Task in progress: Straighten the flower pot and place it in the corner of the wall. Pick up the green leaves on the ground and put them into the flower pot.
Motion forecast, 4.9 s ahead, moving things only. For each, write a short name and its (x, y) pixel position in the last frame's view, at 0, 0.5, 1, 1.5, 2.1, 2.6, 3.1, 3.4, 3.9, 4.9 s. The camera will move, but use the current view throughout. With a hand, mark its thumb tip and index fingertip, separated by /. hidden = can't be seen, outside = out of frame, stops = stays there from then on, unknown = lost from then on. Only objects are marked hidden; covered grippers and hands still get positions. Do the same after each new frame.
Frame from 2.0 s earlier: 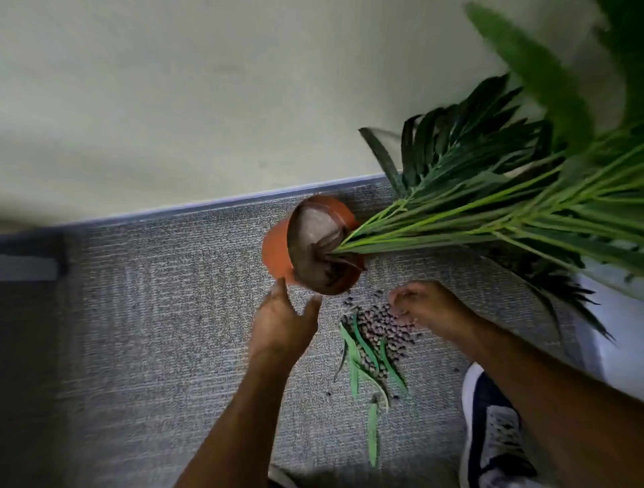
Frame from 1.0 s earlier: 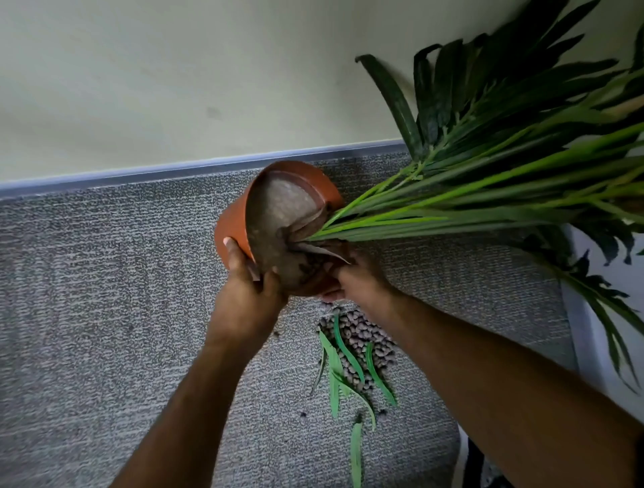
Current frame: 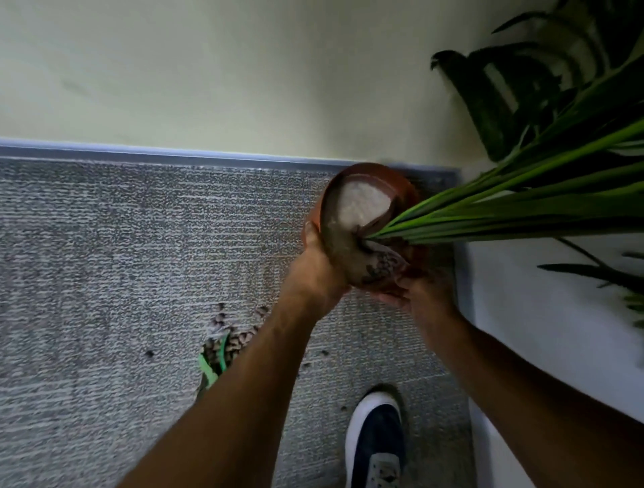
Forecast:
orange flower pot with palm plant: (366, 226) (396, 228) stops
long light green leaf: (208, 370) (208, 370) (208, 370) (208, 370) (211, 372) (191, 434) (199, 469) (233, 456) (251, 442) (220, 479)
curved deep green leaf: (222, 352) (222, 352) (222, 352) (222, 352) (222, 352) (222, 352) (222, 352) (229, 363) (227, 358) (184, 397)
short green leaf: (259, 413) (259, 413) (259, 413) (259, 413) (259, 413) (251, 405) (245, 369) (244, 403) (211, 384) hidden
curved pale green leaf: (227, 441) (227, 441) (227, 441) (227, 441) (227, 441) (227, 441) (227, 441) (227, 441) (252, 455) (221, 471)
left hand: (354, 273)/(316, 225) (381, 279)/(378, 235) (322, 301)/(325, 261) (202, 390)/(200, 384) (216, 432)/(221, 377) (183, 401)/(197, 394) (191, 442)/(183, 427) (227, 438)/(224, 427) (230, 409)/(235, 417) (195, 451)/(200, 453)
right hand: (393, 281)/(390, 264) (423, 282)/(419, 256) (421, 292)/(415, 285) (331, 349)/(336, 354) (268, 483)/(255, 429) (264, 429)/(261, 427) (241, 381)/(248, 367) (231, 385)/(239, 377) (230, 398)/(228, 394) (209, 398)/(212, 393)

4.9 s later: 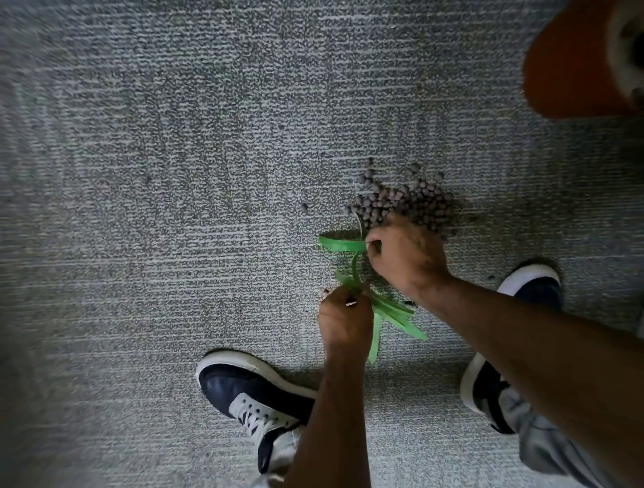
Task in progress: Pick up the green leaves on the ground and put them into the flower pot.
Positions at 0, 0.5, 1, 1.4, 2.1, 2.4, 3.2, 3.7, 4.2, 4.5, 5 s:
long light green leaf: (387, 312) (374, 315) (396, 336) (477, 318) outside outside outside outside outside stops
curved deep green leaf: (344, 244) (346, 279) (374, 310) (487, 330) outside outside outside outside outside outside outside
short green leaf: hidden hidden hidden (504, 349) outside outside outside hidden hidden hidden hidden
curved pale green leaf: (392, 305) (384, 309) (414, 328) (440, 352) (425, 218) (427, 189) (414, 190) (438, 182) (438, 182) (438, 182) (434, 175)
straight light green leaf: (375, 339) (375, 339) (375, 339) (375, 339) (375, 339) (375, 339) (375, 339) (375, 339) (381, 324) (382, 311) (374, 291)
left hand: (362, 288)/(364, 291) (350, 298)/(354, 301) (384, 322)/(387, 320) (466, 300)/(480, 286) (592, 148)/(612, 136) (599, 138)/(610, 121) (610, 119)/(604, 119) (469, 251)/(460, 259) (411, 358)/(389, 331) (410, 344)/(385, 314) (394, 342)/(373, 308)
right hand: (368, 247)/(369, 243) (384, 265)/(365, 260) (402, 305)/(380, 292) (483, 315)/(480, 316) outside outside outside/(637, 108) outside (579, 124)/(570, 112) (460, 233)/(435, 208) (434, 231)/(405, 191)

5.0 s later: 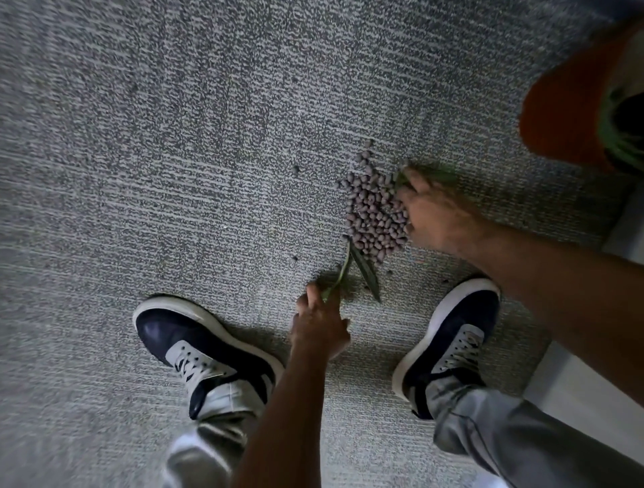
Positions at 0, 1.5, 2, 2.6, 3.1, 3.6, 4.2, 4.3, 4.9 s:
curved pale green leaf: (423, 178) (435, 204) (435, 204) (435, 204) (446, 198) (445, 203) outside outside (631, 77)
straight light green leaf: (340, 272) outside outside (635, 83) (615, 97) (615, 97) hidden hidden hidden
thin dark green leaf: (365, 271) (365, 271) (365, 271) (365, 271) (349, 262) (439, 233) outside outside outside
left hand: (348, 321)/(336, 287) outside (534, 235)/(528, 236) (388, 314)/(376, 283) (368, 295)/(349, 276) (432, 236)/(428, 215) outside outside outside
right hand: (412, 226)/(396, 183) outside outside (477, 215)/(465, 194) (432, 244)/(412, 220) (455, 212)/(456, 199) outside outside outside

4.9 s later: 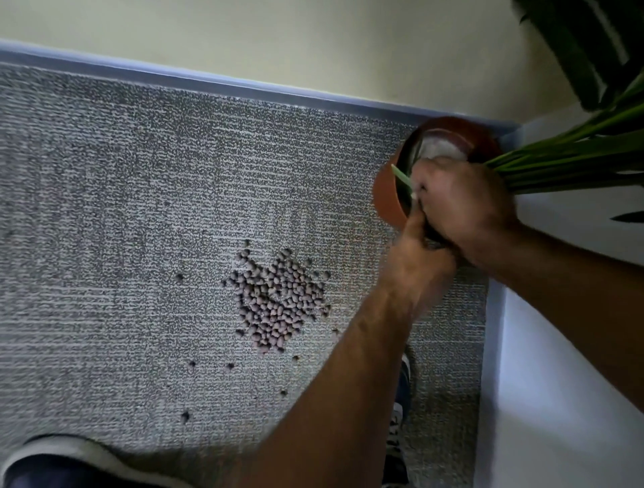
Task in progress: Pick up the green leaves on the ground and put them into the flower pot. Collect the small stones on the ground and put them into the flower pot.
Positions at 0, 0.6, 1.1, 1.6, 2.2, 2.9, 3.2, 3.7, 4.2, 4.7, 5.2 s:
curved pale green leaf: (404, 178) (408, 161) hidden hidden hidden hidden hidden hidden hidden hidden hidden
left hand: (454, 252)/(433, 194) (342, 312)/(339, 298) (209, 421)/(170, 382) (195, 413)/(170, 377) (204, 407)/(199, 402) (199, 385)/(195, 361) (210, 375)/(213, 370) (377, 215)/(384, 211) (439, 231)/(459, 218) (214, 343)/(211, 316) (191, 318)/(187, 265)
right hand: (424, 186)/(419, 182) (409, 202)/(410, 195) (300, 306)/(292, 258) (276, 342)/(279, 288) (307, 323)/(288, 303) (298, 339)/(281, 321) (297, 341)/(292, 338) (412, 225)/(421, 214) (456, 203)/(463, 170) (316, 281)/(327, 235) (303, 318)/(304, 257)

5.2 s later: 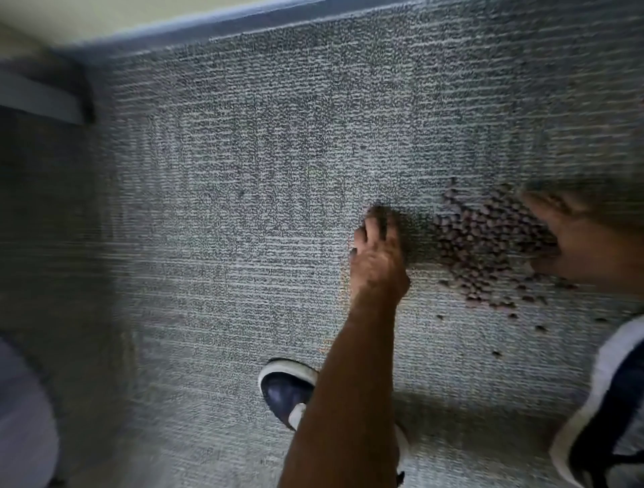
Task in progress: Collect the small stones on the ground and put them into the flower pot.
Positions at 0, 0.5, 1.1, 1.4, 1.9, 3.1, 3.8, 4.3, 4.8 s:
left hand: (396, 265)/(389, 210) (393, 289)/(373, 268) (396, 265)/(399, 243) (387, 248)/(383, 216) (401, 257)/(403, 257) (456, 252)/(454, 236) outside outside (531, 226)/(519, 184)
right hand: (525, 269)/(523, 193) (538, 289)/(544, 227) (536, 269)/(547, 242) (507, 275)/(529, 248) (491, 293)/(502, 265) outside outside outside outside

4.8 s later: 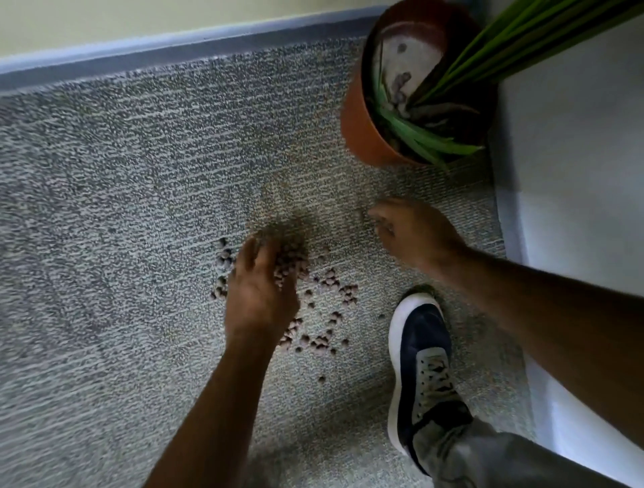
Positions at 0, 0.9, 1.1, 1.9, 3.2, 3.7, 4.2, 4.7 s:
left hand: (291, 274)/(272, 238) (231, 319)/(228, 300) (229, 336)/(230, 313) (232, 335)/(234, 324) (244, 327)/(243, 323) (352, 206)/(351, 201) (438, 102)/(435, 84) (227, 301)/(215, 282)
right hand: (378, 226)/(371, 204) (365, 266)/(348, 258) (345, 245)/(338, 243) (388, 203)/(383, 194) (352, 292)/(352, 293) (433, 115)/(434, 113) (444, 248)/(457, 220) (381, 290)/(385, 259)

